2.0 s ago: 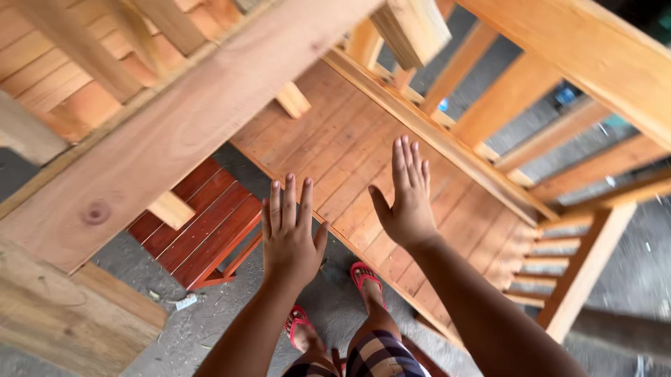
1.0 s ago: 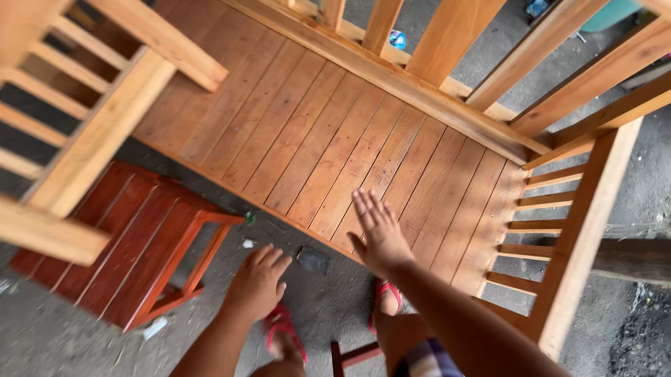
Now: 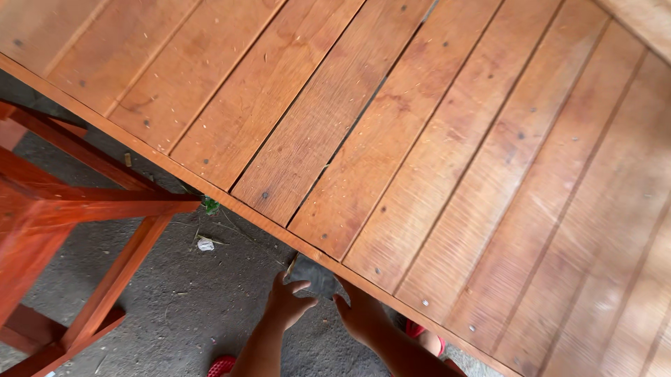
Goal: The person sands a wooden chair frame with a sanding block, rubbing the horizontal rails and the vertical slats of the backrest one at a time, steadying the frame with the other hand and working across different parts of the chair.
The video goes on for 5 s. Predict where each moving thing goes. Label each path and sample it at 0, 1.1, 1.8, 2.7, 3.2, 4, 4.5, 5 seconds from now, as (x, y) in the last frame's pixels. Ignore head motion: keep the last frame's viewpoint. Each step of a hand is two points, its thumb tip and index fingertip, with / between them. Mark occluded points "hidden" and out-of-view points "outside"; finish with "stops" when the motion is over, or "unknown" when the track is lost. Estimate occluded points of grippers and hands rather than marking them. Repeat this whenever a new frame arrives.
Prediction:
folded sandpaper, dark grey with tan backing: (313, 278) (251, 263) hidden hidden hidden hidden hidden hidden
left hand: (317, 302)/(308, 284) (265, 300)/(249, 272) unknown
right hand: (335, 299)/(339, 272) (306, 317)/(303, 280) unknown

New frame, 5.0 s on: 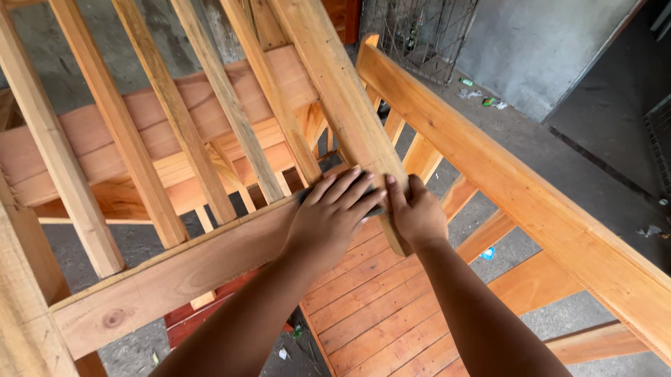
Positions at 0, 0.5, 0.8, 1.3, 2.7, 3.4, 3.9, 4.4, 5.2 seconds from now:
folded sandpaper, dark grey with tan backing: (344, 198) (176, 295) (311, 222) (212, 267) (431, 205) (233, 270) (270, 256) (255, 263) (205, 289)
left hand: (363, 222)/(376, 193) (209, 320)/(232, 282) (311, 253)/(349, 223) (231, 288)/(259, 258) (278, 205)/(245, 165) (172, 247)/(183, 205) (181, 246)/(190, 206) (183, 247)/(193, 208) (177, 246)/(186, 207)
right hand: (390, 178)/(404, 197) (388, 175)/(401, 195) (389, 175)/(402, 189) (393, 173)/(408, 170) (424, 206)/(421, 192) (189, 306)/(216, 270) (250, 266)/(312, 250) (228, 260)/(306, 264) (190, 291)/(264, 286)

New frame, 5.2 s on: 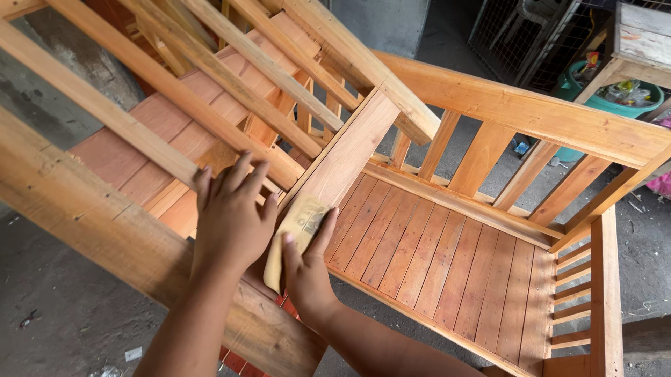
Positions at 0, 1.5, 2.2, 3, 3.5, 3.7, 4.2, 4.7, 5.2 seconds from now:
folded sandpaper, dark grey with tan backing: (295, 236) (364, 154) (358, 151) (349, 170) (371, 140) (340, 179) (365, 146) (325, 201) (300, 239)
left hand: (273, 195)/(264, 160) (293, 202)/(287, 170) (288, 207)/(293, 175) (287, 206)/(291, 173) (287, 204)/(293, 174) (284, 208)/(290, 177) (209, 216)/(201, 182) (214, 215)/(200, 175) (220, 218)/(198, 175)
right hand: (290, 236)/(336, 214) (380, 141)/(360, 144) (380, 149)/(360, 152) (369, 162)/(355, 157) (387, 126)/(368, 130) (364, 162)/(337, 170) (379, 132)/(363, 141) (355, 173)/(332, 185) (286, 242)/(324, 223)

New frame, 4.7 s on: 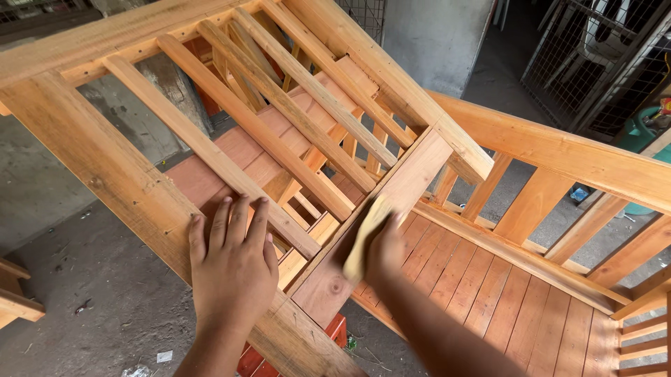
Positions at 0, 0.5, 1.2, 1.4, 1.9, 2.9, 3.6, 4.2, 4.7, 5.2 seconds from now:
folded sandpaper, dark grey with tan backing: (367, 234) (340, 269) (410, 169) (382, 189) (382, 185) (306, 284) (325, 258) (310, 292) (396, 175) (327, 269)
left hand: (268, 238)/(260, 200) (272, 241)/(259, 200) (252, 245)/(242, 202) (245, 250)/(189, 225) (259, 255)/(198, 238) (246, 270)/(180, 245) (247, 271)/(179, 247) (247, 271)/(178, 249) (243, 271)/(176, 251) (352, 297)/(359, 250)
right hand: (400, 209)/(374, 218) (326, 270)/(364, 256) (429, 154)/(412, 160) (412, 161)/(396, 159) (410, 159)/(394, 163) (337, 249)/(320, 258) (355, 231)/(339, 240) (346, 242)/(335, 250) (425, 154)/(409, 157) (356, 238)/(338, 265)

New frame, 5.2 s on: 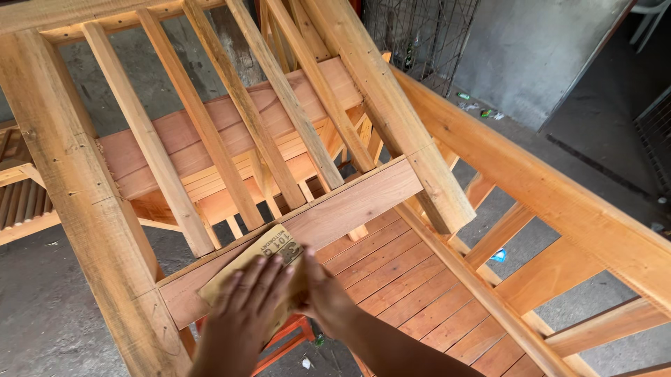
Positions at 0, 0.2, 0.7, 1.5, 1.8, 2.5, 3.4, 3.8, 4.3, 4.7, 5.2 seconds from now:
folded sandpaper, dark grey with tan backing: (257, 272) (265, 278) (284, 245) (251, 260) (179, 319) (172, 350) (84, 192) (181, 357) (107, 227) (155, 311) (208, 261)
left hand: (267, 309)/(285, 266) (255, 309)/(281, 268) (284, 282)/(297, 244) (261, 304)/(279, 275) (191, 364)/(215, 316) outside/(187, 342) (103, 204)/(92, 178) outside/(188, 345) (154, 255)/(138, 212) (196, 332)/(183, 296) (243, 301)/(249, 253)
right hand: (304, 251)/(282, 270) (329, 260)/(325, 268) (401, 200)/(416, 178) (376, 202)/(407, 177) (271, 251)/(290, 205) (230, 278)/(236, 232) (202, 327)/(208, 251) (207, 328)/(211, 250) (226, 304)/(218, 251) (241, 309)/(220, 250) (357, 221)/(366, 180)

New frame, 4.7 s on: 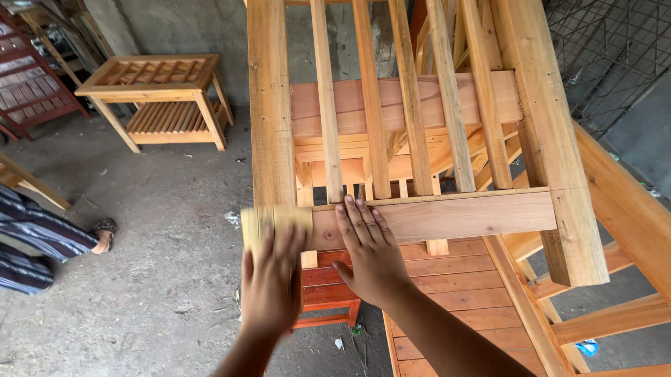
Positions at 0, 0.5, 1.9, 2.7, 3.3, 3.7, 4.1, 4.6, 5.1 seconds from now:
folded sandpaper, dark grey with tan backing: (277, 230) (325, 211) (569, 225) (479, 286) (514, 249) (497, 247) (502, 258) (531, 130) (525, 82)
left hand: (297, 262)/(299, 229) (337, 256)/(359, 219) (567, 262)/(590, 237) (477, 304)/(482, 275) (528, 250)/(518, 240) (512, 243)/(509, 236) (517, 254)/(516, 251) (553, 179)/(579, 136) (551, 110)/(555, 86)
right hand: (335, 261)/(341, 205) (463, 234)/(490, 198) (661, 277)/(551, 249) (607, 257)/(555, 259) (556, 258)/(550, 261) (552, 259)/(551, 254) (556, 256)/(553, 250) (567, 243)/(550, 249) (586, 163)/(541, 181)

